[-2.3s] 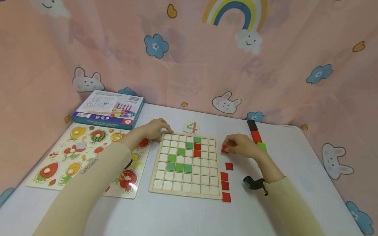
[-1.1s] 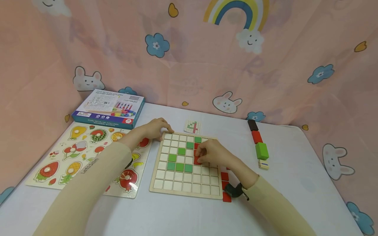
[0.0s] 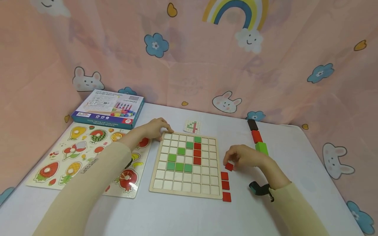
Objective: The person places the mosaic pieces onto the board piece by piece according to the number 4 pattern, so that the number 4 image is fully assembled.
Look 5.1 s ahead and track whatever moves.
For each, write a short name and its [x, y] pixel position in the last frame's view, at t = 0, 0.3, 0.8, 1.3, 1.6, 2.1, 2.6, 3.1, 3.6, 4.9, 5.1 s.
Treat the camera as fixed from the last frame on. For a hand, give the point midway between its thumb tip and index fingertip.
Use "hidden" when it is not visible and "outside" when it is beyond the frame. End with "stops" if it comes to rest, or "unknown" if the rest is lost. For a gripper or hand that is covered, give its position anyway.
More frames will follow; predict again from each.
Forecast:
red square mosaic tile: [229, 167] [229, 164] [219, 157] [198, 165] [196, 169] stops
red square mosaic tile: [224, 176] [224, 176] [224, 176] [224, 176] [224, 176] [224, 176] [224, 176] [224, 175] [225, 168] [196, 178] [196, 178]
right hand: [230, 166] [232, 165] [219, 157] [198, 164] [197, 167] [204, 164] [224, 171] [224, 173] [226, 168] [197, 177] [203, 172]

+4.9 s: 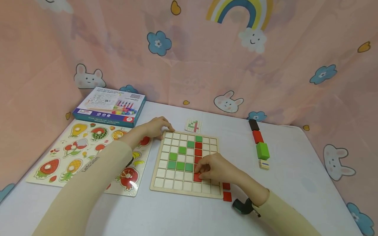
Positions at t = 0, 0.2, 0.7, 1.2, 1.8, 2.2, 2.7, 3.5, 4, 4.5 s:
red square mosaic tile: [226, 186] [226, 186] [226, 186] [226, 182] [219, 171] [201, 179] [197, 187] stops
red square mosaic tile: [227, 197] [227, 197] [227, 197] [227, 197] [227, 197] [227, 197] [227, 197] [227, 197] [229, 190] [224, 167]
right hand: [198, 176] [205, 172] [226, 179] [227, 183] [220, 171] [202, 179] [198, 187] [226, 189] [229, 191] [225, 166]

